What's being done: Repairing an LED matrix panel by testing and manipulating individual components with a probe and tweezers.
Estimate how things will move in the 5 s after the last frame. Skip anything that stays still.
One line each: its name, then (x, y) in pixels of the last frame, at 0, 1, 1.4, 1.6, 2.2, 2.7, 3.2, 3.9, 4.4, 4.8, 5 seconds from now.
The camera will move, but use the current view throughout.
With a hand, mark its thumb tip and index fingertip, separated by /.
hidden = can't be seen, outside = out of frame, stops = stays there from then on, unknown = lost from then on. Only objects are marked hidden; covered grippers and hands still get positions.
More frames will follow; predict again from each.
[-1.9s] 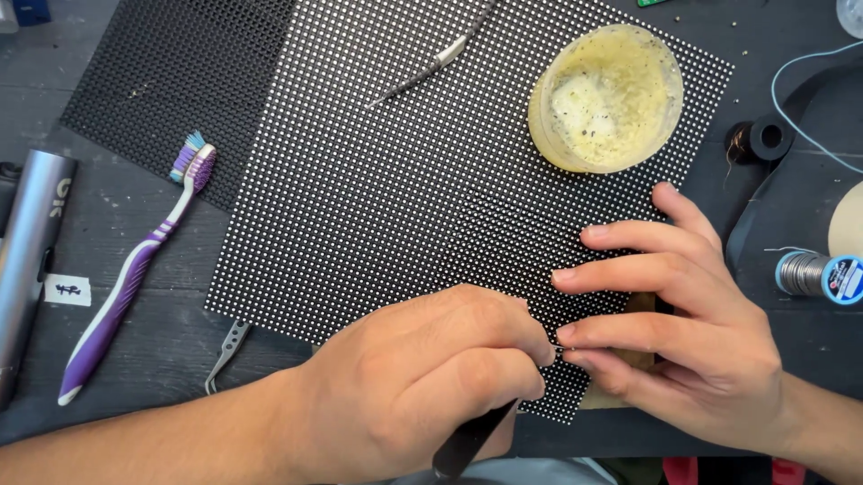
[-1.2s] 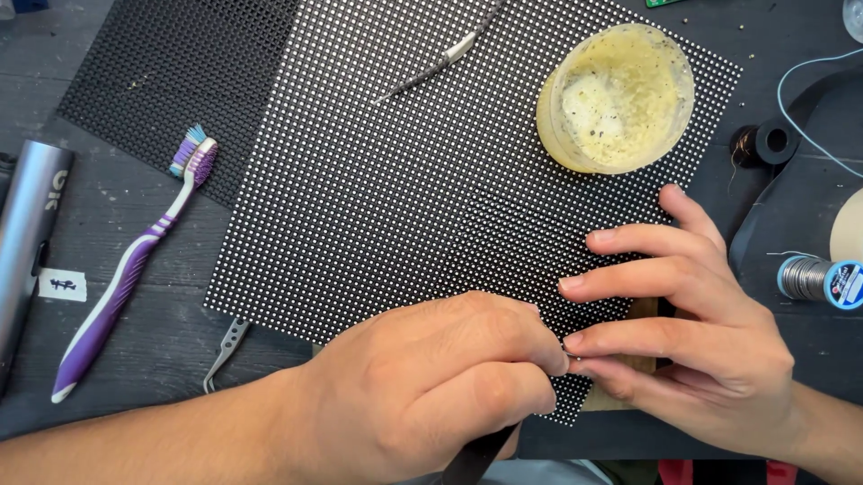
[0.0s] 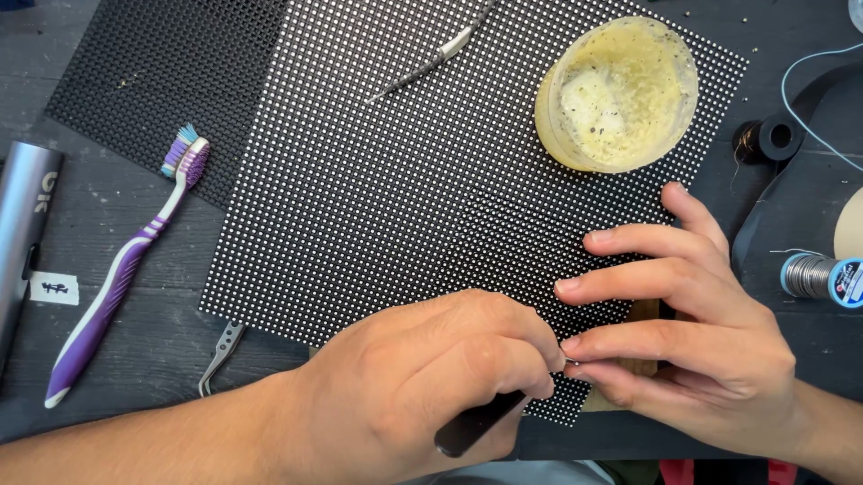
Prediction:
black tweezers: (483, 419) (540, 428) hidden hidden hidden hidden hidden (488, 379) hidden hidden hidden
left hand: (529, 386)/(545, 383) (585, 402)/(576, 373) (596, 377)/(581, 379) (599, 366)/(581, 381) (607, 360)/(581, 383) (606, 365)/(582, 383) (608, 365)/(583, 380) (574, 381)/(571, 374) unknown
right hand: (579, 366)/(570, 346) (603, 432)/(587, 264) (616, 405)/(594, 254) (627, 399)/(592, 252) (638, 400)/(594, 252) (632, 400)/(593, 252) (631, 401)/(594, 253) (587, 434)/(606, 271) outside/(663, 453) outside outside

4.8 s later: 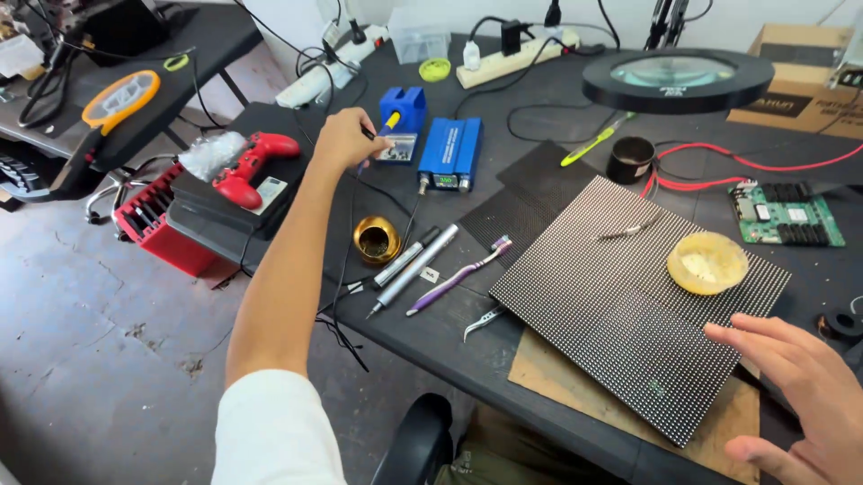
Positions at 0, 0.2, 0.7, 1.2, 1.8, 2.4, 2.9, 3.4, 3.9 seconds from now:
black tweezers: (365, 132) (330, 149) (481, 213) (665, 292) (675, 287) (671, 316) (670, 316) (682, 321) (684, 327)
yellow and blue soldering iron: (391, 121) (364, 138) (768, 440) (774, 412) (765, 410) (736, 429) outside (712, 465) (701, 474)
left hand: (385, 143)/(369, 139) (352, 165)/(339, 161) outside/(658, 469) (691, 320)/(700, 325) (706, 298)/(716, 307) (696, 333)/(714, 314) (698, 330)/(713, 321) (699, 321)/(702, 324) (702, 323)/(693, 329)
right hand: (735, 453)/(729, 336) (737, 479)/(741, 369) outside/(666, 451) outside (719, 468)/(733, 470) (699, 478)/(690, 467) outside outside outside

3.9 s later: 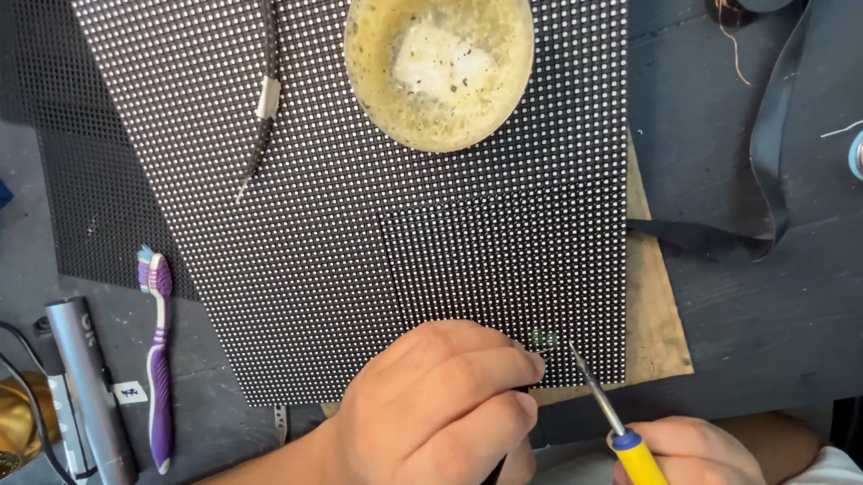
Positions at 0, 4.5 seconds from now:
right hand: (633, 466)/(631, 443) (655, 467)/(630, 434)

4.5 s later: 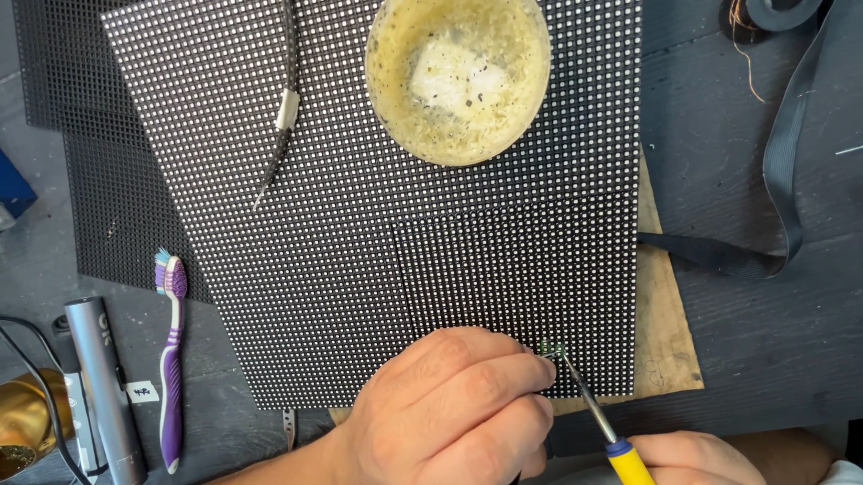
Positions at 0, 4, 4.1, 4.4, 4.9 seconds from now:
left hand: (548, 431)/(536, 404) (542, 448)/(532, 404) (542, 448)/(532, 404) (541, 455)/(529, 405) (545, 441)/(531, 410)
right hand: (661, 477)/(636, 442) (649, 480)/(627, 444) stops

